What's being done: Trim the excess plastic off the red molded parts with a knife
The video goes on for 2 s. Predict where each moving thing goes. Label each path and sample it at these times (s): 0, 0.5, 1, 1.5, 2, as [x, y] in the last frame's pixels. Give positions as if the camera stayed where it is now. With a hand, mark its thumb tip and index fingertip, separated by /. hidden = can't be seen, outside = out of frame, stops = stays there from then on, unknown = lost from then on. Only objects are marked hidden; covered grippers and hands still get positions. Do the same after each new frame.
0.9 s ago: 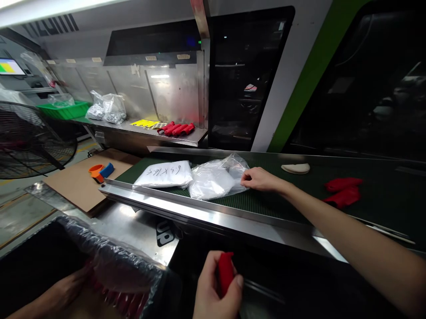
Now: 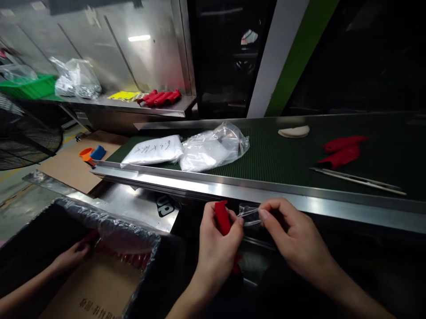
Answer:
red molded plastic part: [225, 227] [262, 267] [287, 264] [268, 274] [272, 272]
small clear plastic bag: [250, 217] [264, 252] [260, 260] [251, 254] [253, 257]
left hand: [243, 215]/[231, 215] [255, 274]/[254, 237] [249, 244]/[246, 248] [243, 245]/[241, 248] [251, 274]/[258, 273]
right hand: [258, 214]/[256, 219] [272, 272]/[264, 269] [324, 310]/[313, 291] outside/[289, 314] [308, 313]/[295, 303]

